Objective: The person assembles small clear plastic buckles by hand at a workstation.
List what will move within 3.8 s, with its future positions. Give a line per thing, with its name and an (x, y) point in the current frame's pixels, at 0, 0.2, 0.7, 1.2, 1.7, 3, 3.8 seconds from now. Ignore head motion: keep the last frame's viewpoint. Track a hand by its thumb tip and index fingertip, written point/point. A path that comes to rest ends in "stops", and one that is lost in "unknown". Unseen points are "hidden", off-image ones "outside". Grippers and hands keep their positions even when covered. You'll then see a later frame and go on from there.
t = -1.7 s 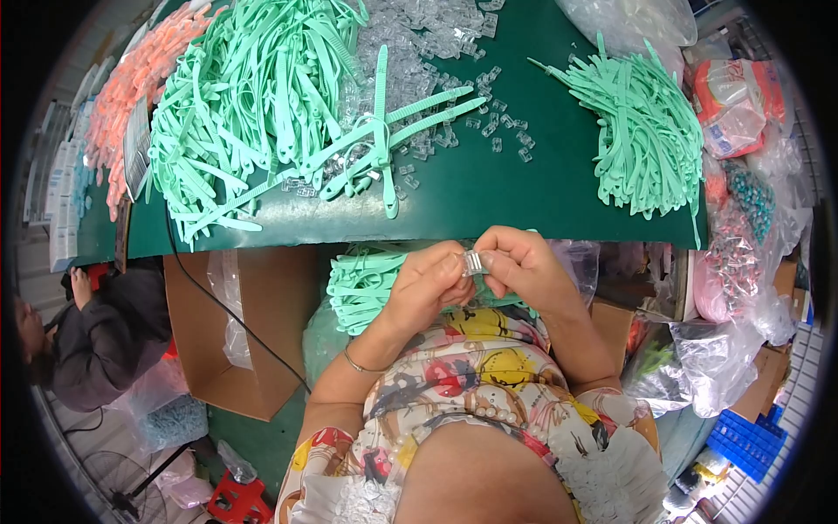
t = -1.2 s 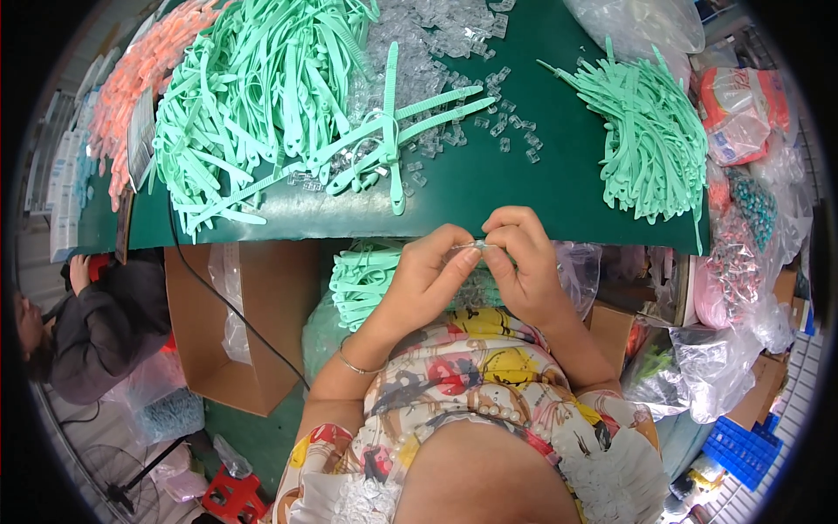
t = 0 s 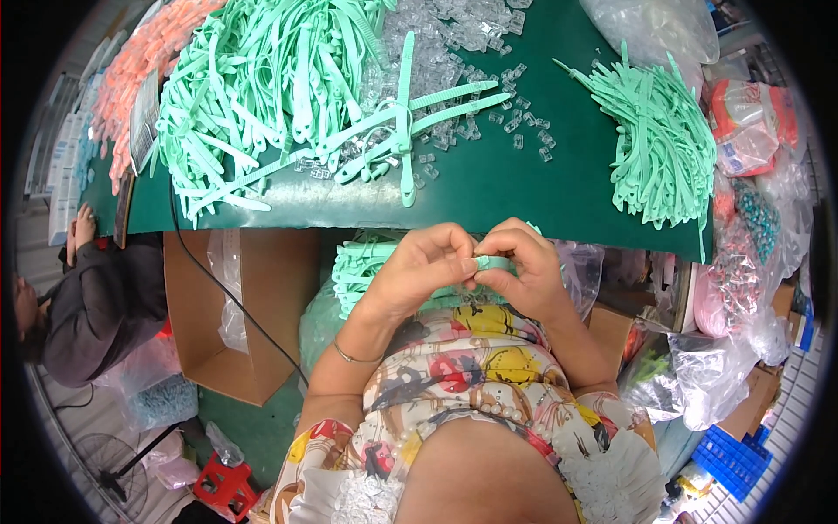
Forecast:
clear plastic buckle with mint green straps: (483, 263) (481, 266) (480, 274) (493, 267) (503, 273) hidden hidden
mint green plastic strap: (403, 118) (403, 118) (403, 118) (403, 118) (403, 118) (404, 114) (475, 50)
mint green plastic strap: hidden hidden hidden hidden hidden (672, 69) (586, 74)
left hand: (470, 261)/(463, 265) (476, 264)/(466, 261) (491, 288)/(480, 287) (484, 262)/(484, 280) (490, 288)/(493, 282) (407, 93)/(388, 94) (450, 80)/(448, 78)
right hand: (477, 275)/(484, 251) (474, 279)/(479, 253) (497, 274)/(500, 289) (486, 271)/(492, 245) (524, 286)/(530, 258) (665, 89)/(665, 78) (549, 76)/(518, 76)

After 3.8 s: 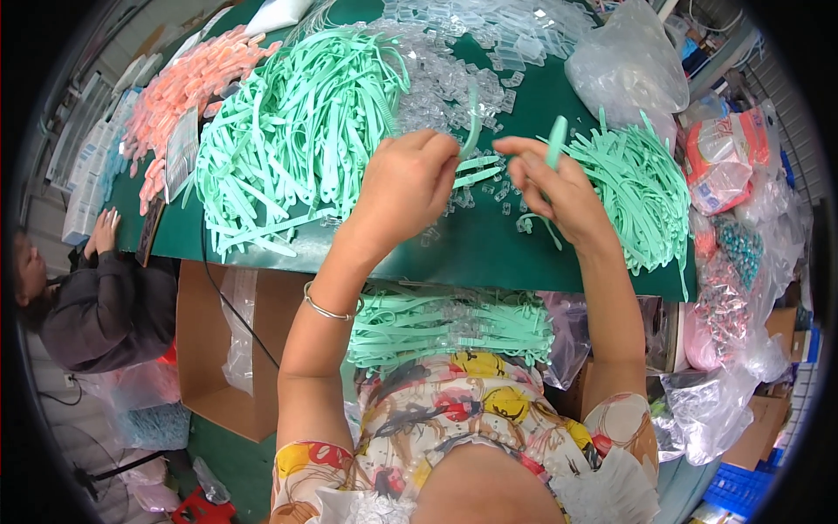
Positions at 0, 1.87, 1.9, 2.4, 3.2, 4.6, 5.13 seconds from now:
mint green plastic strap: (470, 134) (521, 262) (517, 262) (490, 285) (486, 291) (477, 310) (482, 300)
mint green plastic strap: (555, 147) (570, 261) (566, 261) (527, 273) (526, 275) (526, 301) (527, 307)
clear plastic buckle: hidden (499, 256) (495, 255) (473, 273) (463, 278) (466, 314) (452, 303)
left hand: (450, 158)/(449, 157) (484, 224)/(500, 234) (481, 233)/(499, 244) (457, 255)/(474, 272) (445, 256)/(465, 278) (461, 299)/(463, 307) (475, 307)/(468, 295)
right hand: (525, 153)/(503, 153) (543, 269)/(529, 264) (538, 272)/(522, 267) (508, 291)/(492, 286) (504, 295)/(489, 292) (478, 321)/(483, 302) (499, 298)/(498, 295)

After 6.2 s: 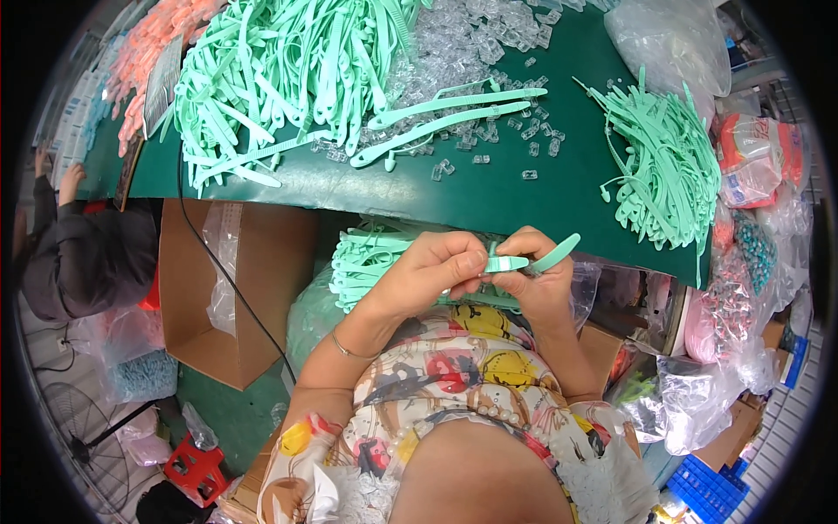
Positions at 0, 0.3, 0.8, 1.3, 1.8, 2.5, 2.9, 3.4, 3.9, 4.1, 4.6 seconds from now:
mint green plastic strap: (504, 265) (500, 250) hidden hidden hidden hidden hidden hidden hidden hidden (432, 281)
mint green plastic strap: (554, 255) (536, 255) (504, 258) (497, 264) (494, 254) (490, 267) (496, 273) (483, 271) (498, 266) (500, 267) (546, 281)
clear plastic buckle: (465, 240) (465, 220) (466, 239) (482, 257) (475, 250) (469, 272) hidden hidden hidden hidden (489, 277)
left hand: (482, 258)/(484, 272) (464, 230)/(471, 228) (485, 256)/(479, 247) (464, 243)/(474, 265) (483, 256)/(480, 255) (470, 257)/(465, 266) (480, 267)/(471, 261) (485, 288)/(476, 281) (484, 265)/(484, 282) (479, 263)/(479, 281) (435, 306)/(445, 267)
right hand: (489, 280)/(502, 255) (487, 267)/(499, 241) (501, 262)/(501, 250) (498, 257)/(487, 267) (503, 259)/(507, 252) (479, 281)/(487, 257) (479, 278)/(485, 258) (490, 275)/(494, 285) (490, 258)/(497, 244) (487, 281)/(493, 256) (536, 295)/(545, 272)

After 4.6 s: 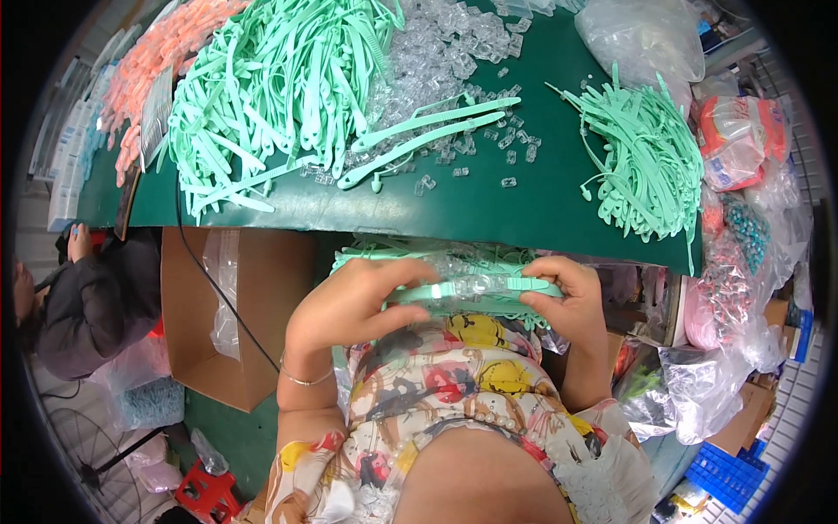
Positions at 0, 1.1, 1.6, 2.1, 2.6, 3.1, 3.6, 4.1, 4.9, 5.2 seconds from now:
mint green plastic strap: (436, 118) (447, 103) outside (615, 101) (706, 201) (635, 231) (557, 219) (505, 241) (507, 249) (485, 244)
mint green plastic strap: hidden hidden (576, 120) (633, 193) (719, 219) (654, 232) (571, 246) (505, 275) (565, 249) (519, 267)
clear plastic buckle: hidden hidden hidden hidden hidden hidden (525, 215) (492, 222) (479, 240) (474, 263)
left hand: (423, 317)/(430, 279) (466, 93)/(466, 92) outside (598, 102)/(602, 99) (479, 57)/(481, 45) (473, 34)/(469, 34) (509, 201)/(521, 208) (473, 209)/(489, 234) (490, 237)/(489, 234) (470, 240)/(479, 246)
right hand: (523, 299)/(529, 275) (579, 215)/(582, 200) (594, 130)/(597, 130) (668, 152)/(636, 112) (702, 207)/(681, 191) (633, 233)/(607, 202) (552, 234)/(539, 206) (520, 267)/(504, 217) (524, 254)/(518, 255) (482, 267)/(486, 242)

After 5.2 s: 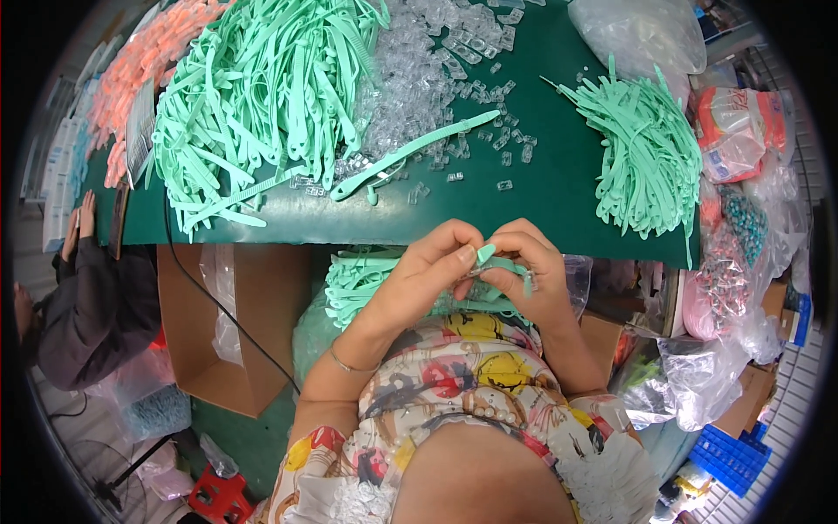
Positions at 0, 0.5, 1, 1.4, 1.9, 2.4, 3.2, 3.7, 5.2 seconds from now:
mint green plastic strap: (486, 254) (482, 270) (478, 261) (492, 301) (491, 277) (481, 263) hidden hidden hidden
mint green plastic strap: (520, 274) (540, 282) (542, 274) (553, 291) (498, 299) (511, 282) (482, 266) (477, 280) (482, 270)
clear plastic buckle: (475, 271) (465, 284) (452, 267) (465, 294) (454, 276) (443, 258) (471, 271) (467, 274) hidden
left hand: (471, 250)/(480, 255) (465, 266)/(463, 272) (480, 271)/(469, 252) (483, 301)/(479, 309) (472, 272)/(478, 288) (445, 261)/(452, 252) (456, 269)/(467, 282) (450, 266)/(463, 287) (469, 275)/(473, 261)
right hand: (483, 274)/(487, 250) (482, 281)/(487, 256) (502, 260)/(501, 258) (502, 300)/(504, 316) (472, 294)/(479, 266) (477, 279)/(484, 254) (493, 265)/(481, 275) (487, 276)/(476, 289) (468, 281)/(479, 258)

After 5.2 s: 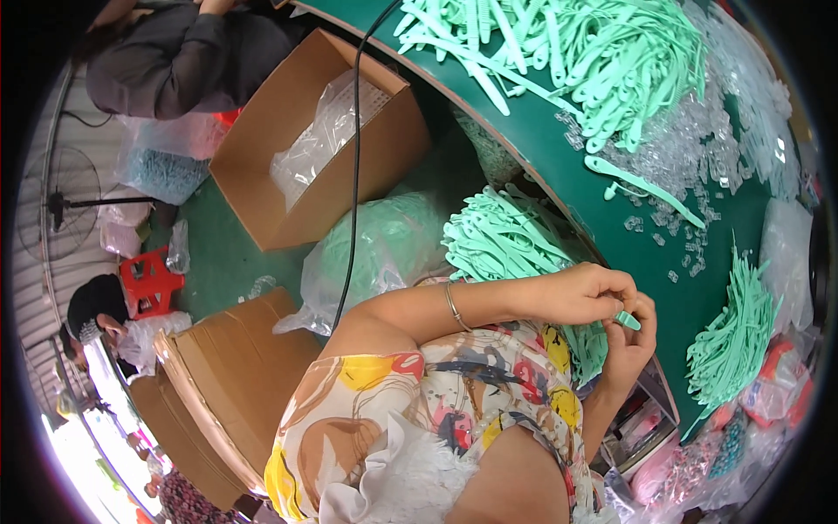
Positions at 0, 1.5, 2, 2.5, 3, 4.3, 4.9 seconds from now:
mint green plastic strap: (627, 320) (598, 319) (604, 349) (619, 336) (631, 363) hidden hidden
clear plastic buckle: hidden (583, 310) (589, 318) (595, 325) (600, 333) hidden hidden
mint green plastic strap: (649, 187) (649, 187) (649, 187) (649, 187) (649, 187) (649, 187) (683, 182)
left hand: (625, 316)/(629, 308) (602, 328)/(601, 312) (605, 336)/(594, 344) (607, 325)/(594, 332) (583, 334)/(596, 313) (675, 230)/(679, 220) (694, 201)/(692, 193)
right hand: (610, 317)/(624, 307) (609, 329)/(606, 333) (620, 356)/(604, 365) (600, 337)/(617, 320) (612, 365)/(630, 349) (746, 314)/(749, 309) (797, 386)/(799, 374)

